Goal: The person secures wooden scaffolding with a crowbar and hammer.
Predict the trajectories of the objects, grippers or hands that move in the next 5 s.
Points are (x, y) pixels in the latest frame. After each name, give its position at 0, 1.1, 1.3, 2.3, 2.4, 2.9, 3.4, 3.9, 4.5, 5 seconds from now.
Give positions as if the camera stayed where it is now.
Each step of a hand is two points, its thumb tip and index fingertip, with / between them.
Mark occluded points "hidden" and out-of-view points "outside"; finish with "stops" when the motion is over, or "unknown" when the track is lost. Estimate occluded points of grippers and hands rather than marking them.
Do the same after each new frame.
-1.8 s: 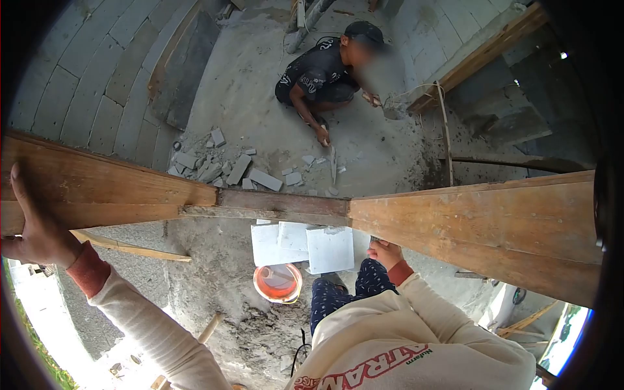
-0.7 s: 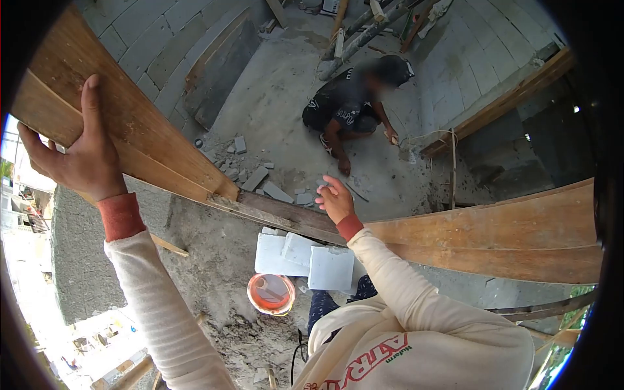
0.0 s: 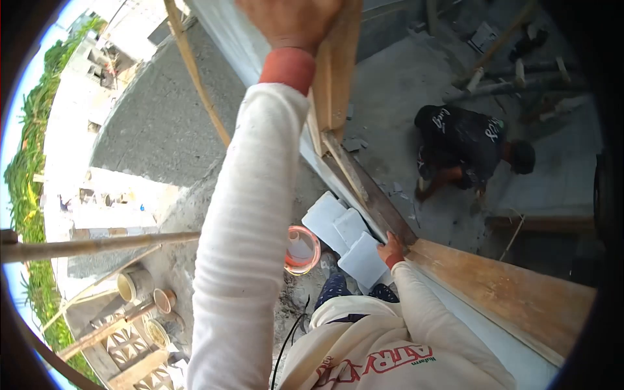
right hand: (380, 244)/(389, 231) (372, 250)/(377, 239) unknown

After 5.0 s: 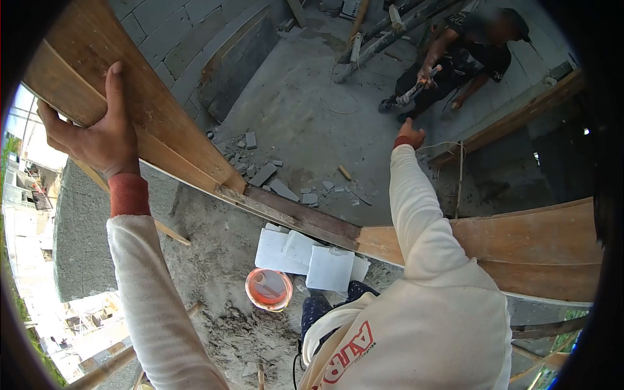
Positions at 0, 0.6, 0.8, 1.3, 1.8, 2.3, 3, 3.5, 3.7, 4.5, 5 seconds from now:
claw hammer with orange and black handle: (417, 87) (400, 118) (392, 129) (303, 280) (373, 341) (429, 347) (473, 363) (493, 376) (499, 369) (521, 357) (524, 362)
dark hooked metal crowbar: hidden hidden hidden (333, 330) (385, 341) (422, 353) (457, 369) outside (468, 387) (486, 371) (494, 379)
left hand: (126, 66)/(47, 97) (104, 76)/(28, 115) (114, 88)/(34, 125) (101, 95)/(31, 132) (258, 267)/(231, 261) (400, 355)/(401, 343) (470, 371)/(459, 373) (488, 381)/(481, 380) (493, 374)/(487, 374) (517, 361)/(512, 361) (522, 363)/(517, 364)
right hand: (409, 119)/(419, 131) (375, 118)/(371, 124) (363, 128)/(359, 132) (308, 299)/(315, 304) (390, 360)/(395, 355) (410, 367)/(408, 371) (454, 377)/(442, 377) outside (466, 388)/(464, 389) (485, 372)/(484, 371) (493, 380)/(492, 381)

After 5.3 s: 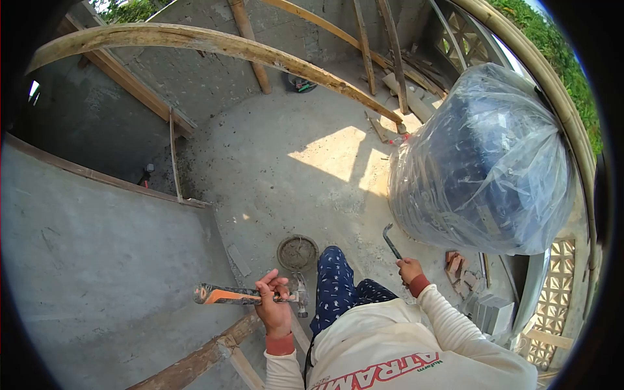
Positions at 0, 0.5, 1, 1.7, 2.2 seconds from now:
claw hammer with orange and black handle: (250, 295) (212, 177) (182, 144) (162, 177) (225, 226)
dark hooked metal crowbar: (394, 250) (348, 170) (283, 99) (232, 112) (241, 116)
left hand: (254, 284)/(274, 274) (220, 162)/(237, 165) (186, 129)/(202, 128) (162, 163)/(171, 162) (215, 226)/(219, 227)
right hand: (397, 261)/(398, 268) (358, 174)/(364, 183) (298, 96)/(301, 106) (245, 110)/(250, 112) (251, 111)/(257, 114)

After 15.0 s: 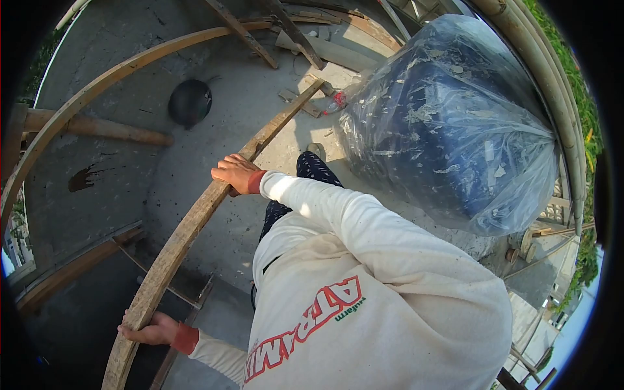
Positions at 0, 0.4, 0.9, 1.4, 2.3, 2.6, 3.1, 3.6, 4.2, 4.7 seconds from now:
long rough wooden brace beam: (190, 226) (193, 222) (204, 211) (187, 228) (178, 249) (178, 249) (178, 249) (178, 249) (178, 249) (302, 93)
left hand: (119, 330)/(122, 315) (118, 328)/(120, 316) (125, 334)/(124, 322) (124, 330)/(122, 320) (247, 278)/(253, 273) (267, 249)/(271, 245) (265, 225)/(257, 210) (266, 124)/(260, 114) (292, 73)/(286, 69) (301, 104)/(293, 95)
right hand: (230, 190)/(220, 178) (233, 189)/(223, 178) (224, 175)/(215, 173) (225, 181)/(211, 176) (293, 187)/(294, 181) (312, 174)/(316, 175) (321, 143)/(322, 149) (344, 67)/(343, 72) (339, 49)/(341, 51) (357, 57)/(359, 57)

